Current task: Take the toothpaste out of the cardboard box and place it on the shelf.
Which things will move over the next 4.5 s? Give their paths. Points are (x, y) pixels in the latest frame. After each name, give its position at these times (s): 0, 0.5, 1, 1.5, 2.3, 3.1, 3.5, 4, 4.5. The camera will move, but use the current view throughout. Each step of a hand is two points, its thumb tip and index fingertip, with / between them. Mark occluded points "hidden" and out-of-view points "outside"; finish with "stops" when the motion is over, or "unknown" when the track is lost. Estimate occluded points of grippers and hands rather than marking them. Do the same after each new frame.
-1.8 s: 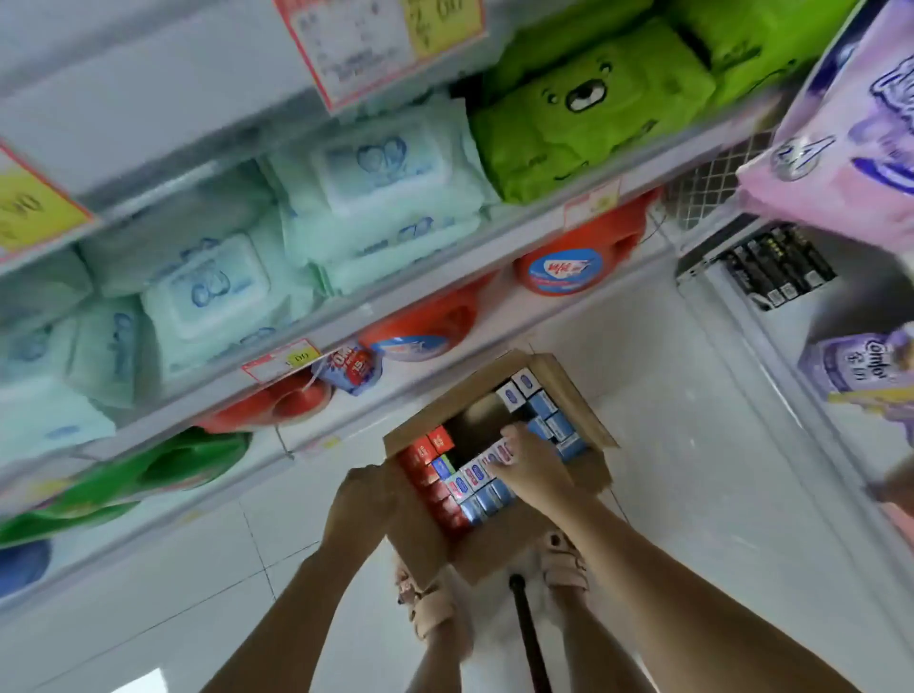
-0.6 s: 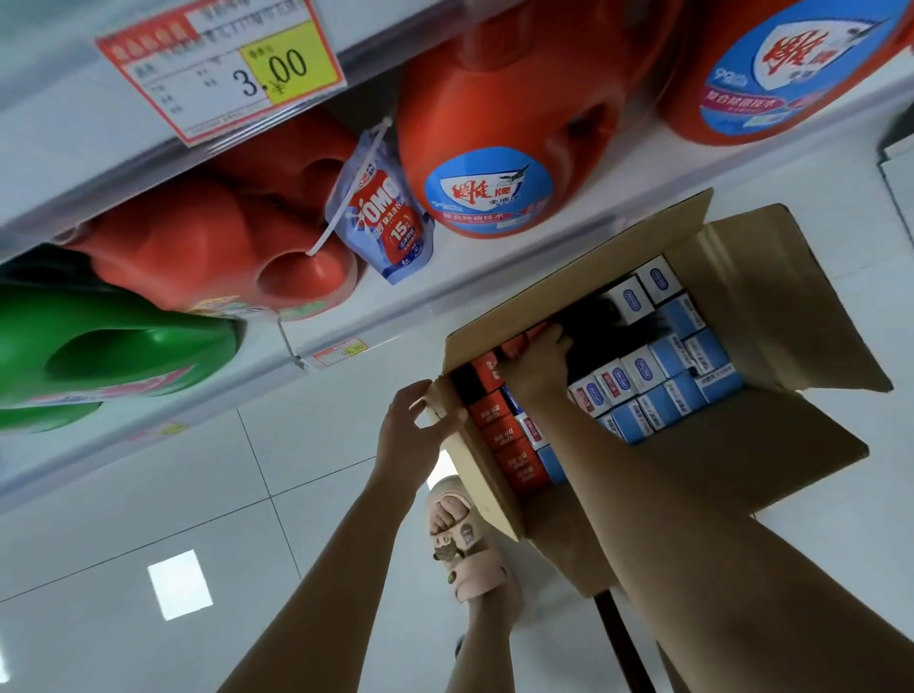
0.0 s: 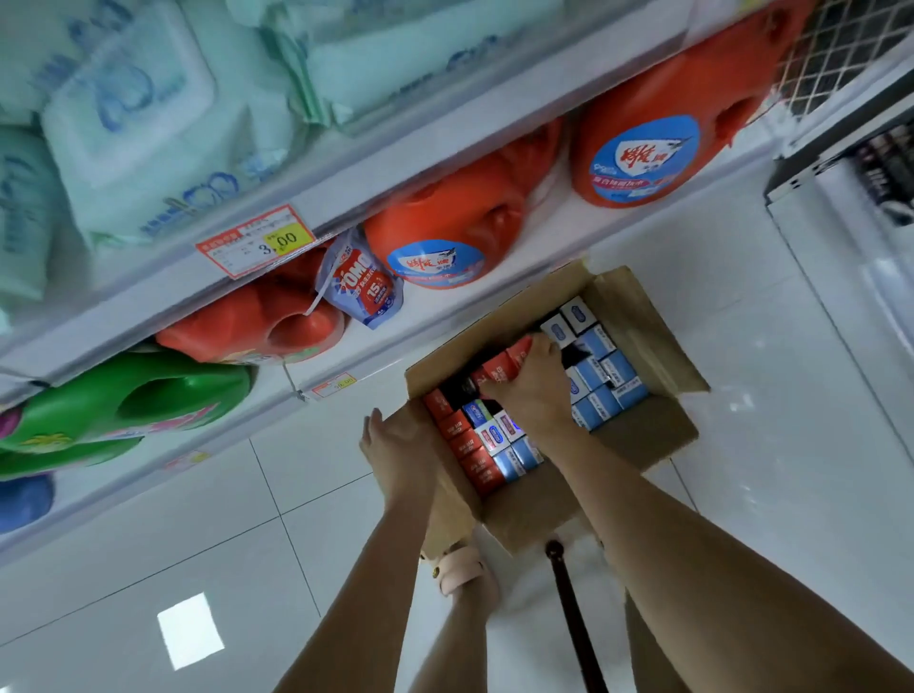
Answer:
pair of blue-and-red toothpaste boxes: (504, 364) outside hidden hidden hidden hidden hidden hidden hidden
right hand: (476, 381)/(528, 334) (907, 663)/outside unknown

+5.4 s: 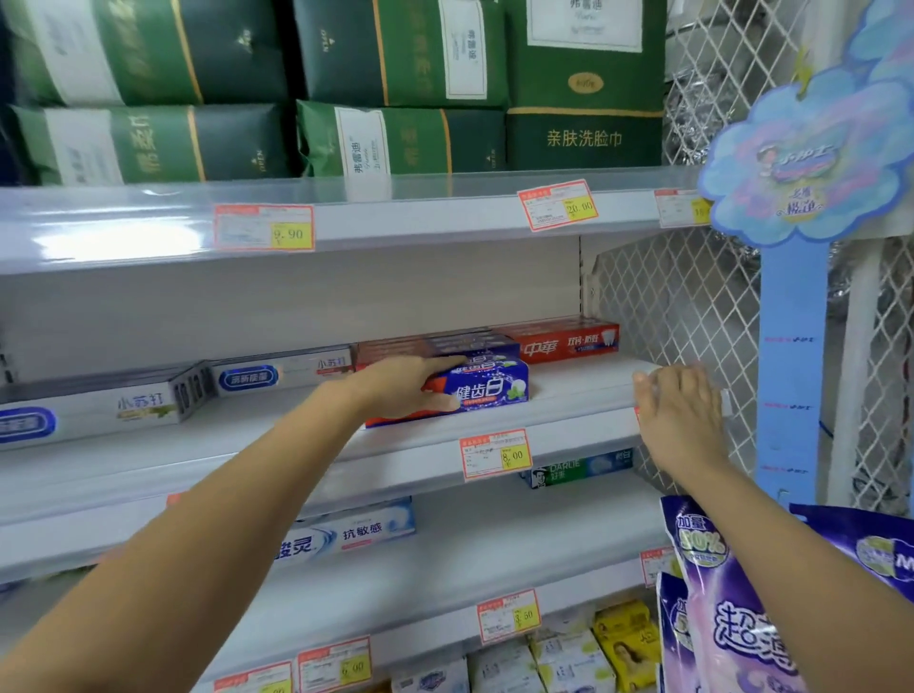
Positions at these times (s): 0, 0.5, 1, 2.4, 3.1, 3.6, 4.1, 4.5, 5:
pair of blue-and-red toothpaste boxes: (457, 389) (449, 376) (356, 624) (154, 564) (50, 622) hidden hidden hidden hidden
left hand: (462, 401)/(465, 351) (455, 398)/(463, 334) (370, 676)/(390, 545) (154, 580)/(169, 523) outside outside outside outside outside
right hand: (645, 376)/(652, 385) (639, 369)/(650, 370) (503, 569)/(508, 516) (317, 634)/(352, 593) (328, 674)/outside outside outside outside outside

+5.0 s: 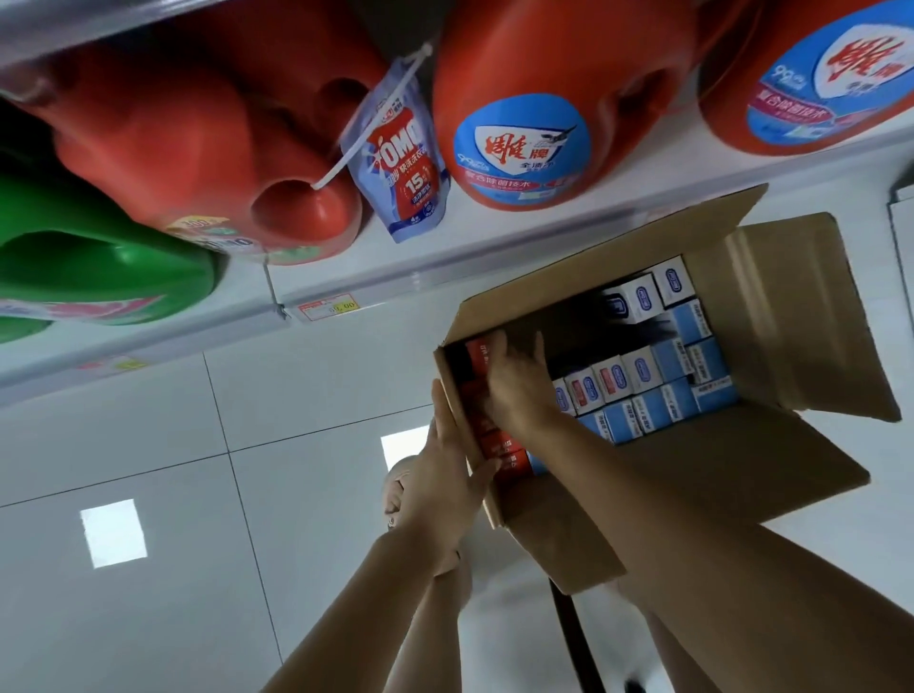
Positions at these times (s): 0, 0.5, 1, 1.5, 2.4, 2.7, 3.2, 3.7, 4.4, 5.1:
red toothpaste box: (481, 354) (482, 354) (485, 345) (514, 333) (618, 324) (675, 332) outside hidden hidden hidden
red toothpaste box: (474, 393) (473, 392) (472, 391) (471, 389) hidden hidden (584, 353) (533, 244) hidden hidden
left hand: (500, 451)/(443, 371) (506, 426)/(501, 383) (489, 369)/(465, 337) (492, 405)/(492, 374) (490, 382)/(485, 351) (525, 401)/(520, 349) (783, 406)/(743, 223) unknown
right hand: (483, 385)/(487, 339) (528, 352)/(525, 332) (500, 344)/(515, 353) (492, 344)/(517, 341) (610, 326)/(631, 330) (675, 326)/(692, 320) outside unknown

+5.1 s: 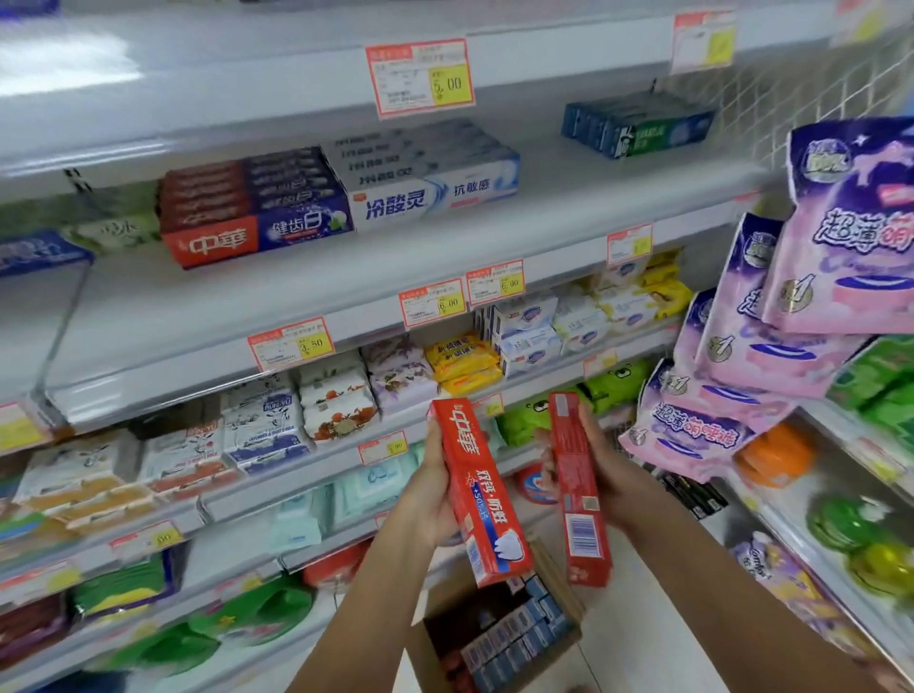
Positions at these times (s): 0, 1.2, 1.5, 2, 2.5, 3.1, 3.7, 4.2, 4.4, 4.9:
red toothpaste box: (578, 489) (653, 408) (650, 410) (645, 418) (626, 390) (729, 177) outside outside outside outside
red toothpaste box: (480, 490) (542, 427) (527, 436) (553, 445) (583, 416) (712, 208) (751, 26) outside outside outside
left hand: (439, 419)/(488, 448) (513, 370)/(533, 388) (528, 378)/(528, 396) (532, 368)/(560, 387) (579, 331)/(591, 350) (701, 123)/(681, 145) outside/(647, 6) outside stops
right hand: (568, 402)/(530, 441) (614, 341)/(596, 339) (612, 337)/(601, 355) (602, 341)/(591, 365) (588, 313)/(573, 334) (797, 228)/(736, 203) outside outside outside outside

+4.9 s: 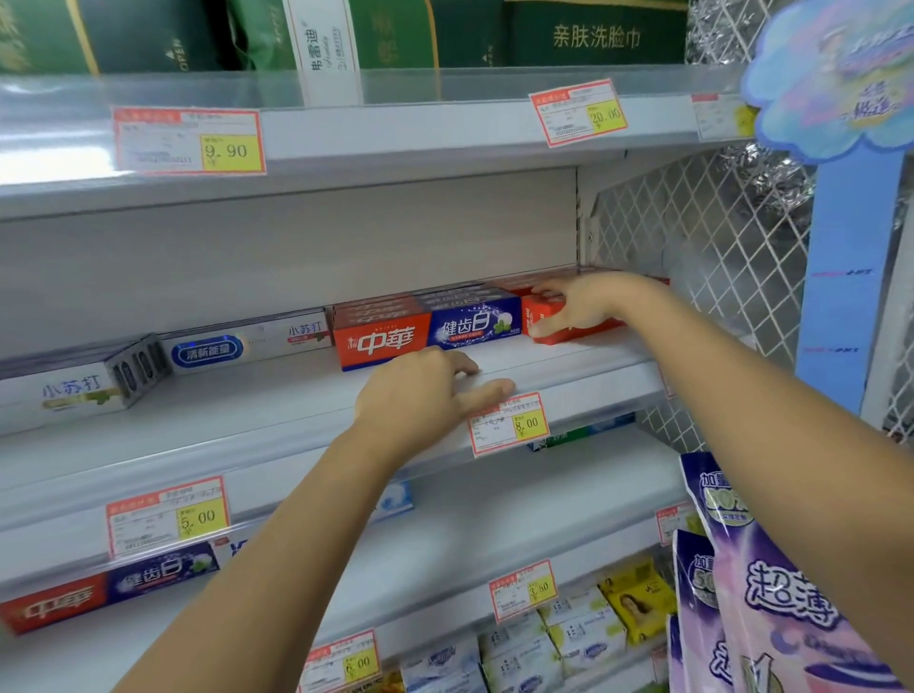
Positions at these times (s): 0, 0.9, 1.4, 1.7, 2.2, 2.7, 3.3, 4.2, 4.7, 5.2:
left hand: (513, 376)/(477, 361) (510, 377)/(474, 360) outside outside outside outside outside outside outside outside
right hand: (525, 329)/(537, 283) (532, 304)/(544, 258) (510, 621)/(564, 659) outside outside outside outside outside outside outside

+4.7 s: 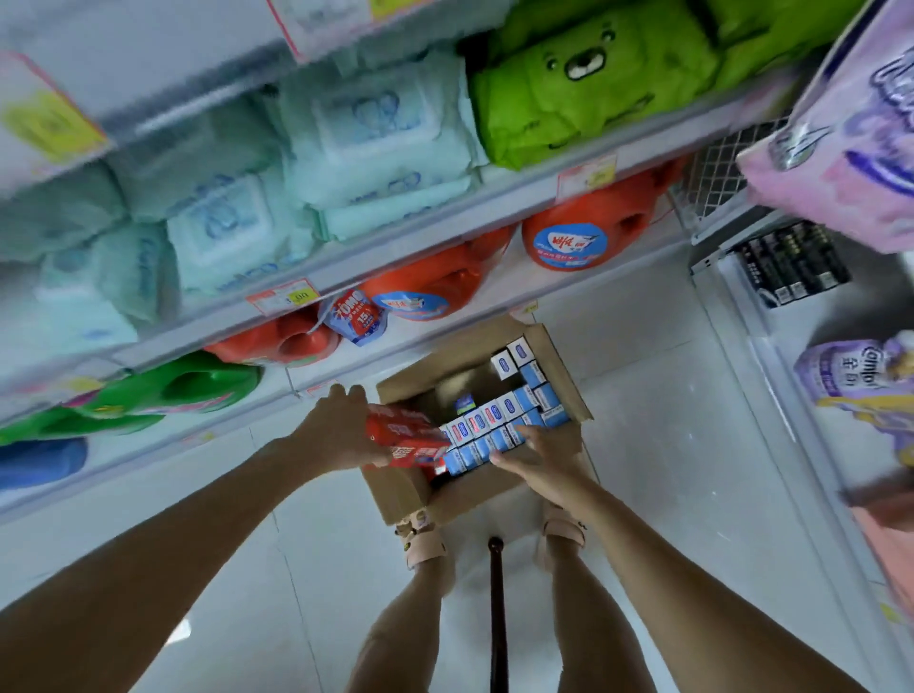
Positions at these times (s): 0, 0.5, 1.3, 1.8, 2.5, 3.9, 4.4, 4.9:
left hand: (386, 454)/(361, 407) (288, 415)/(320, 367) unknown
right hand: (490, 456)/(514, 428) (524, 464)/(481, 385) unknown

